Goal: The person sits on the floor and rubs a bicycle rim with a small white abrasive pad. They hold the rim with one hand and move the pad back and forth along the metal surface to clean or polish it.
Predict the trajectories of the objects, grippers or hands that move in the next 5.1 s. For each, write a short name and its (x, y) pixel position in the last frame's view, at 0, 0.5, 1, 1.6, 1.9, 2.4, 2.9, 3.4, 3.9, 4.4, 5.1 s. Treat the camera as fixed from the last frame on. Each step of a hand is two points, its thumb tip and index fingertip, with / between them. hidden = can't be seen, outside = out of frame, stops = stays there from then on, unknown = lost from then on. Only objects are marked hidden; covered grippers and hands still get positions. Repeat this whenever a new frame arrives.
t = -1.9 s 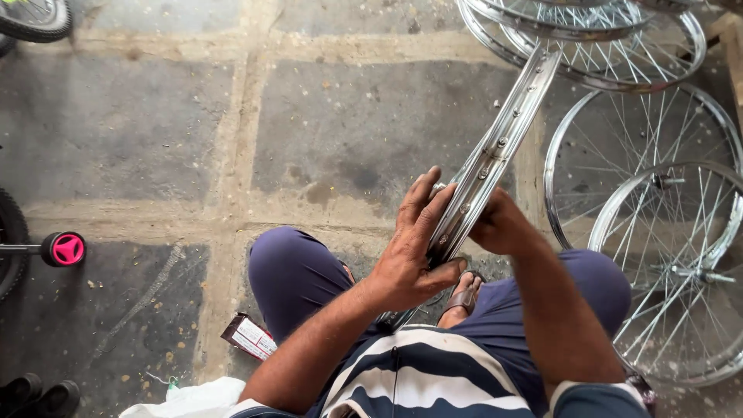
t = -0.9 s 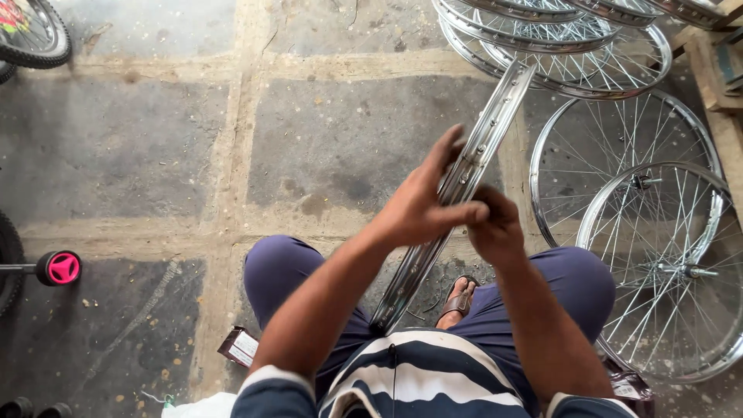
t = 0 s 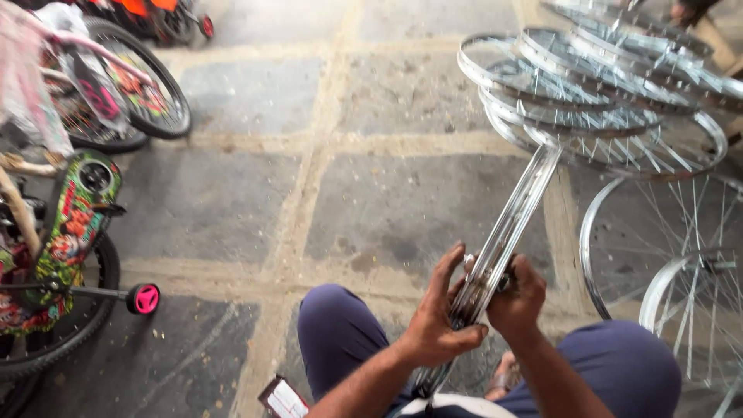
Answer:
chrome spoked bicycle wheel rim: (488, 267) (473, 274) (480, 280) (470, 275) (477, 274) (481, 273) (485, 279) (482, 283) (487, 276) (487, 268) (493, 266)
left hand: (480, 329)/(457, 245) (458, 268)/(476, 275) (466, 281)/(486, 271) (450, 267)/(464, 254) (450, 275)/(462, 267) (466, 269)/(477, 266) (467, 294)/(485, 279) (466, 292)/(486, 288) (508, 290)/(473, 216) (479, 340)/(457, 260) (491, 337)/(466, 259)
right hand: (479, 274)/(492, 265) (490, 296)/(488, 280) (481, 279)/(492, 271) (478, 268)/(482, 261) (479, 269)/(491, 262) (495, 287)/(498, 265) (515, 314)/(523, 291) (488, 317)/(480, 281) (497, 299)/(492, 292) (513, 303)/(504, 286) (480, 276)/(502, 277)

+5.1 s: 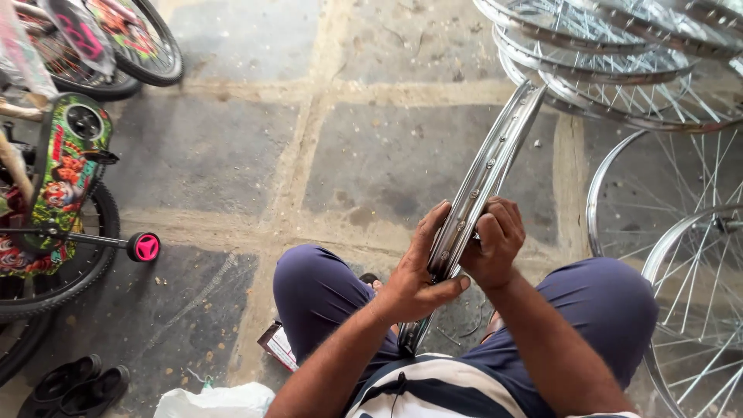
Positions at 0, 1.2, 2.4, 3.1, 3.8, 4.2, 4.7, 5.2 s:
chrome spoked bicycle wheel rim: (469, 215) (427, 230) (431, 216) (434, 219) (426, 220) (436, 220) (432, 219) (428, 222)
left hand: (462, 283)/(442, 207) (456, 172)/(444, 130) (464, 161)/(443, 121) (464, 167)/(442, 127) (453, 141)/(440, 111) (443, 144)/(461, 162) (465, 154)/(452, 137) (451, 176)/(429, 113)
right hand: (456, 224)/(478, 225) (425, 275)/(408, 253) (438, 265)/(420, 242) (406, 261)/(403, 241) (429, 262)/(426, 244) (454, 267)/(453, 251) (441, 260)/(430, 237) (433, 279)/(431, 258)

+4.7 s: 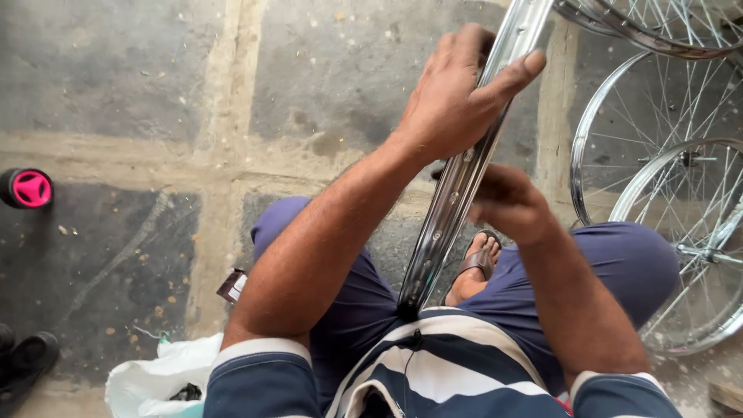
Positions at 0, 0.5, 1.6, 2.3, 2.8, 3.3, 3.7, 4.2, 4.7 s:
chrome spoked bicycle wheel rim: (470, 157) (467, 161) (476, 165) (477, 168) (488, 173) (480, 173) (480, 166) stops
small white pad: hidden hidden hidden (473, 222) hidden hidden hidden hidden (455, 207)
left hand: (541, 74)/(507, 43) (515, 104)/(493, 1) (533, 115)/(514, 11) (507, 49)/outside (461, 32)/outside (444, 43)/outside (526, 110)/(498, 25) (523, 131)/(504, 30) (515, 128)/(501, 29)
right hand: (479, 209)/(463, 179) (459, 228)/(459, 204) (463, 229)/(438, 189) (457, 220)/(461, 206) (459, 222)/(464, 204) (454, 223)/(456, 208) (463, 220)/(466, 203) (452, 223)/(444, 191) (450, 211)/(449, 193)

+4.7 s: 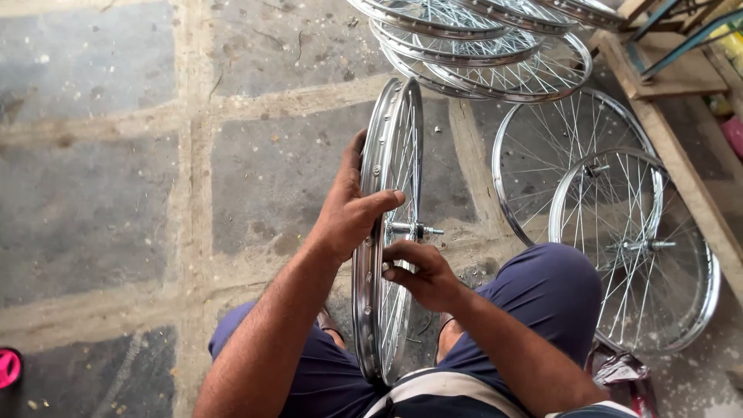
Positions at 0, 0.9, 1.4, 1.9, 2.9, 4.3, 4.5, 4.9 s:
small white pad: (387, 268) hidden hidden (414, 286) hidden hidden (400, 267) (406, 267)
left hand: (397, 195)/(367, 127) (404, 192)/(362, 120) (402, 190)/(361, 121) (382, 156)/(390, 140) (380, 155)/(383, 165) (376, 154)/(385, 172) (374, 159)/(380, 174) (381, 160)/(384, 177)
right hand: (382, 273)/(378, 257) (394, 268)/(384, 260) (368, 276)/(384, 265) (409, 294)/(402, 283) (404, 268)/(395, 253) (362, 274)/(384, 272) (398, 285)/(391, 257) (386, 290)/(378, 265)

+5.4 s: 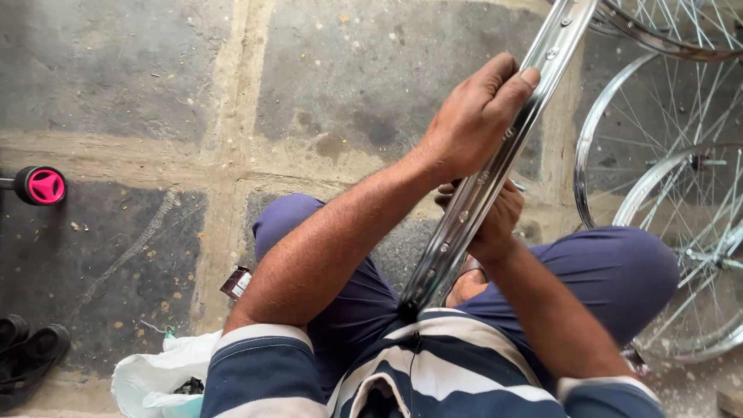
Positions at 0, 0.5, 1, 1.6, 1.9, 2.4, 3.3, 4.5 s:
chrome spoked bicycle wheel rim: (490, 163) (492, 162) (472, 182) (475, 166) (480, 167) (489, 166) (501, 168) (499, 170)
small white pad: (494, 212) (493, 213) (486, 215) (478, 217) (473, 219) hidden hidden (498, 226)
left hand: (525, 74)/(518, 98) (532, 74)/(523, 99) (529, 62)/(530, 41) (509, 54)/(527, 70) (504, 51)/(522, 68) (532, 64)/(529, 86) (547, 68)/(538, 87) (544, 76)/(540, 96)
right hand: (444, 202)/(451, 188) (461, 201)/(472, 178) (468, 239)/(460, 215) (474, 210)/(461, 183) (456, 204)/(471, 192) (475, 230)/(456, 203) (491, 234)/(464, 199) (464, 228)/(458, 206)

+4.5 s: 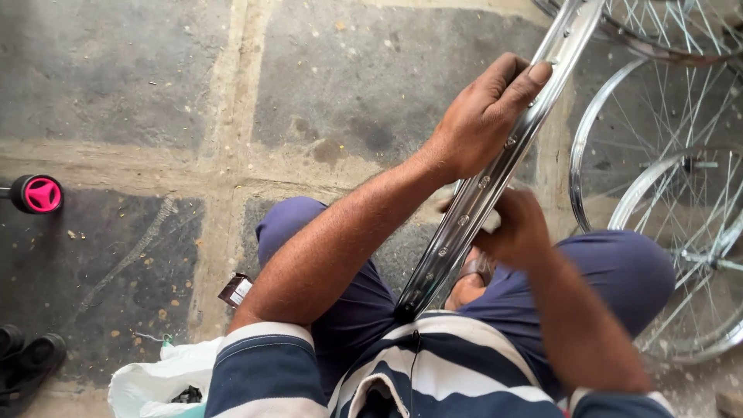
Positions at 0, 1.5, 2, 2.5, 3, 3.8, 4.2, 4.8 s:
small white pad: (492, 221) (490, 207) (473, 216) hidden hidden (489, 218) (484, 216) hidden
left hand: (537, 71)/(533, 91) (533, 54)/(529, 21) (512, 41)/(522, 36) (522, 48)/(530, 45) (515, 46)/(517, 36) (524, 58)/(527, 48) (521, 47)/(528, 51) (522, 53)/(532, 59)
right hand: (459, 223)/(453, 202) (483, 216)/(487, 198) (456, 209)/(473, 202) (460, 218)/(454, 194) (451, 206)/(450, 193) (474, 233)/(471, 207) (470, 205)/(475, 189) (468, 231)/(452, 189)

